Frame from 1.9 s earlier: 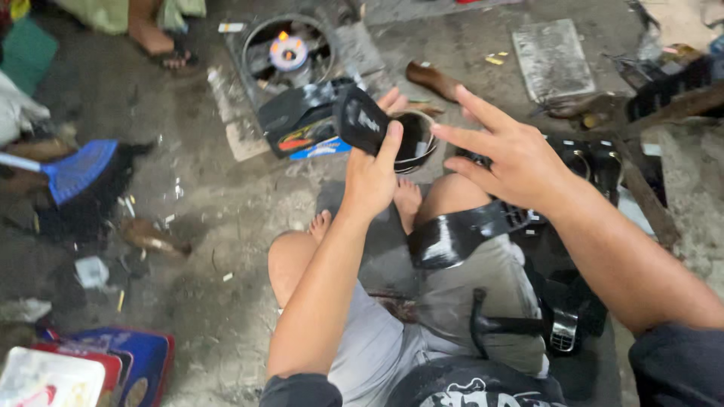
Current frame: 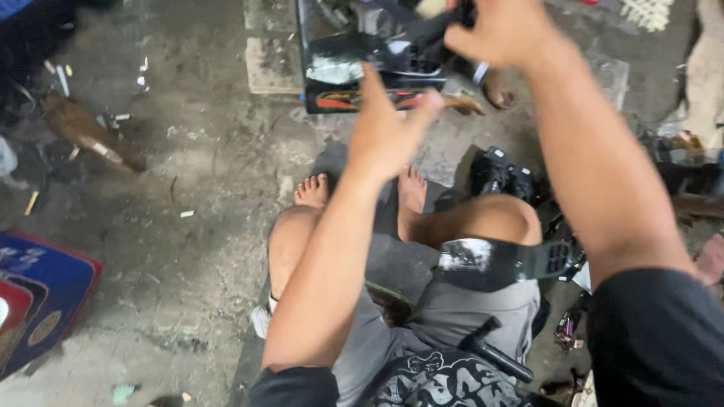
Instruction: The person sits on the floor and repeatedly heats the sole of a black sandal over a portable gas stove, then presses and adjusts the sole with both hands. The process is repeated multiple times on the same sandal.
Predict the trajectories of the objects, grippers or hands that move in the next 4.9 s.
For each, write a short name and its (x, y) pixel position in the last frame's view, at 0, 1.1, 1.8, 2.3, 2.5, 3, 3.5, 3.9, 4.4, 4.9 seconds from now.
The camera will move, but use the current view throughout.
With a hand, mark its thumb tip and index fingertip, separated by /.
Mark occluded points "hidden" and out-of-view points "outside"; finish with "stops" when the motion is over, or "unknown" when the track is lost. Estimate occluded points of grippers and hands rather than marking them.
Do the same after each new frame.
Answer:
black strappy sandal: (416, 27) (436, 317) (431, 317) (439, 346) (431, 358) (434, 315) (437, 311) (465, 307) (474, 298) (482, 303)
black rubber sole: (503, 262) (491, 252) (590, 330) (470, 368) (464, 364) (470, 375) (473, 375) (463, 340) (489, 332) (495, 341)
left hand: (431, 95)/(369, 62) (439, 280)/(434, 237) (431, 288)/(428, 246) (413, 357)/(457, 293) (412, 365)/(459, 294) (454, 368)/(461, 296) (466, 347)/(461, 301) (414, 324)/(407, 274) (437, 384)/(427, 323) (455, 376)/(437, 372)
right hand: (465, 49)/(466, 23) (523, 255)/(531, 239) (614, 306)/(622, 286) (487, 342)/(488, 315) (478, 335)/(482, 310) (474, 336)/(477, 308) (469, 348)/(467, 314) (488, 395)/(484, 343) (516, 323)/(529, 309) (508, 326)/(528, 309)

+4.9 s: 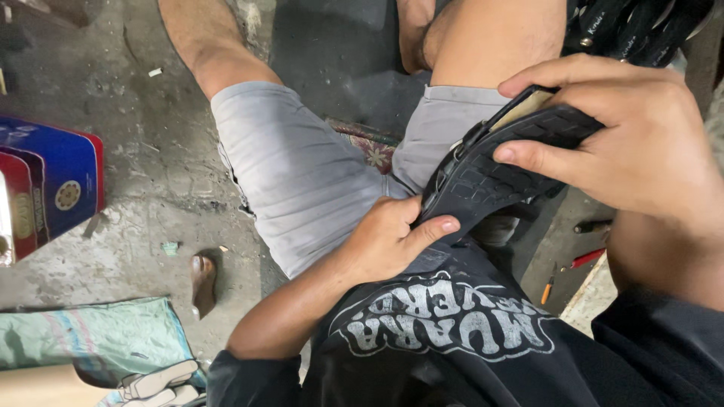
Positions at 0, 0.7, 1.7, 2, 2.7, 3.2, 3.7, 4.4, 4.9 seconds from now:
black strappy sandal: (481, 131) (459, 124) (440, 154) (449, 172) (436, 137) (376, 114) (371, 111) (474, 131) (580, 198)
black rubber sole: (496, 175) (466, 159) (442, 157) (450, 172) (455, 113) (377, 97) (372, 98) (488, 121) (592, 178)
left hand: (449, 223)/(433, 223) (443, 172)/(439, 127) (428, 114)/(432, 90) (458, 119)/(446, 115) (396, 97)/(392, 92) (490, 140)/(500, 121) (493, 138)/(500, 122) (481, 137)/(481, 124) (542, 207)/(549, 166)
right hand: (510, 151)/(541, 122) (504, 134)/(525, 115) (487, 116)/(493, 105) (484, 116)/(482, 111) (502, 151)/(518, 111) (492, 143)/(511, 117) (502, 146)/(513, 114) (540, 146)/(536, 114) (677, 258)/(691, 189)

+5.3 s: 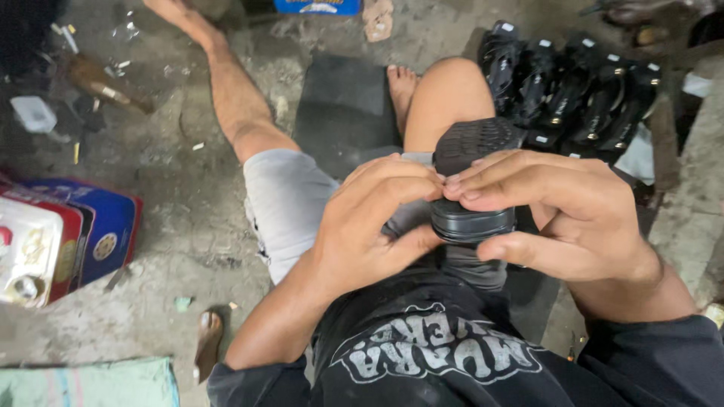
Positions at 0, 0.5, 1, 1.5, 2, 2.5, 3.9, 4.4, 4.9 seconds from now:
black strappy sandal: (473, 232) (439, 230) (390, 185) (421, 190) (423, 206) (436, 187) (431, 185) (507, 144) (414, 151)
black rubber sole: (473, 170) (443, 208) (384, 168) (408, 174) (407, 173) (405, 175) (416, 160) hidden hidden
left hand: (449, 235)/(433, 189) (420, 231)/(387, 196) (408, 191)/(373, 155) (399, 218)/(378, 180) (385, 227)/(382, 201) (400, 227)/(368, 179) (399, 235)/(371, 188) (399, 201)/(394, 170) (411, 179)/(390, 145)
right hand: (481, 255)/(473, 199) (448, 234)/(432, 179) (407, 174)/(404, 154) (404, 204)/(411, 178) (398, 231)/(413, 203) (417, 208)/(422, 178) (457, 201)/(452, 191) (462, 191)/(451, 148) (430, 178)/(412, 167)

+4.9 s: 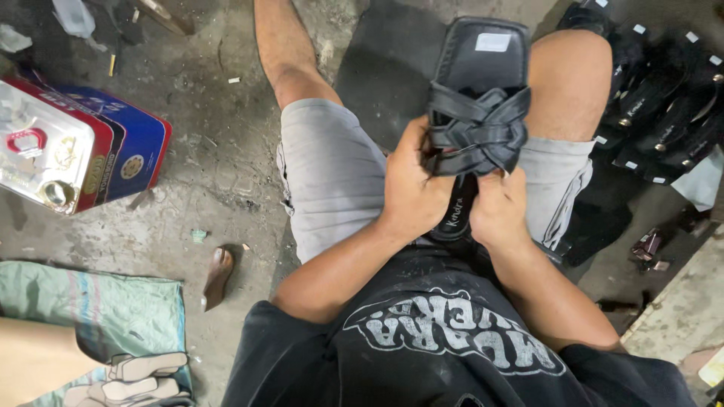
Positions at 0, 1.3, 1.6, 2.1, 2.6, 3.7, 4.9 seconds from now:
black strappy sandal: (475, 130) (430, 170) (433, 180) (441, 203) (441, 202) (448, 194) (468, 179)
black rubber sole: hidden (452, 195) (450, 187) (456, 209) (457, 206) (465, 201) (490, 185)
black-handled hammer: (522, 240) (522, 240) (509, 224) (522, 231) (532, 221) (557, 187) (584, 198)
left hand: (466, 159)/(452, 118) (451, 192)/(419, 88) (445, 205)/(435, 114) (443, 255)/(454, 148) (440, 257)/(458, 152) (449, 232)/(453, 130) (482, 205)/(489, 132)
right hand: (484, 163)/(466, 147) (479, 242)/(481, 203) (505, 249)/(506, 210) (480, 264)/(473, 251) (476, 261)/(471, 245) (481, 237)/(477, 219) (505, 220)/(508, 201)

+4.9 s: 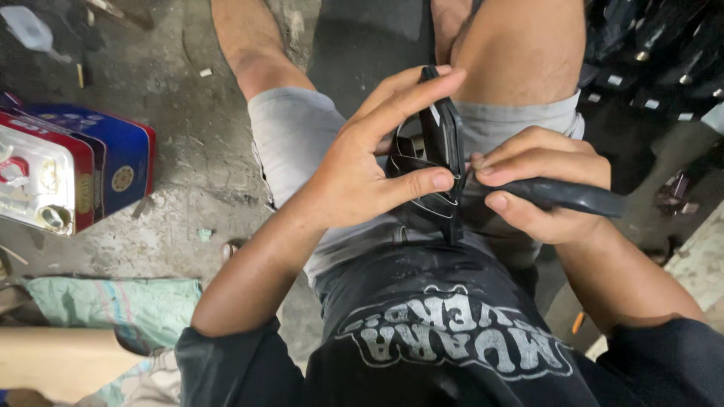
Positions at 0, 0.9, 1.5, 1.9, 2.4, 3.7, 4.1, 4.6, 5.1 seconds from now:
black strappy sandal: (431, 153) (443, 167) (444, 174) (411, 171) (404, 201) (406, 198) (413, 202) (418, 205) (407, 172)
black rubber sole: (458, 156) (473, 168) (476, 181) (435, 176) (421, 202) (416, 198) (422, 202) (428, 206) (434, 175)
black-handled hammer: (543, 193) (561, 225) (584, 209) (541, 204) (501, 226) (510, 222) (500, 211) (503, 213) (504, 217)
left hand: (451, 181)/(448, 89) (465, 194)/(473, 139) (470, 200)/(482, 170) (439, 214)/(455, 108) (421, 237)/(440, 159) (433, 247)/(435, 159) (434, 250)/(438, 161) (433, 235)/(449, 173) (431, 187)/(393, 120)
right hand: (487, 189)/(488, 166) (496, 207)/(498, 190) (509, 214)/(505, 191) (482, 216)/(474, 196) (452, 233)/(446, 219) (466, 244)/(454, 231) (454, 231)/(444, 216) (462, 239)/(450, 225) (456, 207)/(465, 181)

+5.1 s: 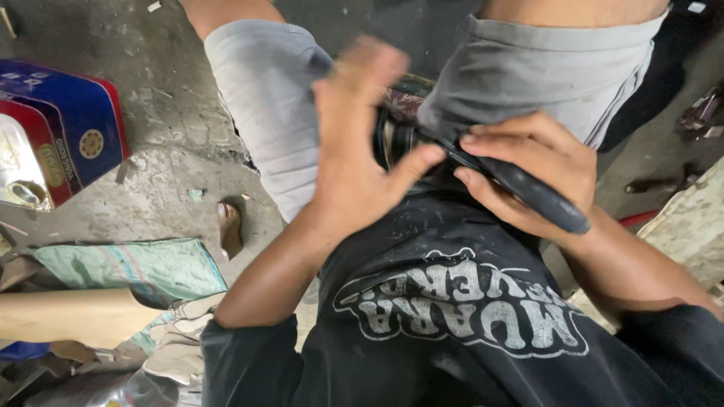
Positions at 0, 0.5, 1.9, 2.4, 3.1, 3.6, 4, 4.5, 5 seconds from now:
black strappy sandal: (403, 136) (392, 141) (408, 146) (406, 149) (402, 150) (404, 164) (422, 144) outside outside
black rubber sole: (436, 138) (409, 140) (424, 139) (423, 140) (422, 137) (424, 139) (439, 125) hidden hidden
black-handled hammer: (520, 184) (519, 202) (532, 193) (522, 184) (514, 169) (526, 140) (518, 213) (532, 175) (532, 175)
left hand: (432, 152)/(382, 69) (415, 208)/(412, 101) (402, 179)/(424, 105) (418, 188)/(423, 100) (413, 165)/(403, 57) (419, 165)/(409, 72) (441, 158)/(436, 27) (597, 55)/outside (556, 26)/outside
right hand: (462, 172)/(474, 142) (468, 214)/(460, 197) (477, 217)/(467, 199) (462, 204)/(452, 190) (452, 178)/(445, 162) (459, 172)/(448, 154) (519, 204)/(506, 151) (636, 96)/(631, 66) outside

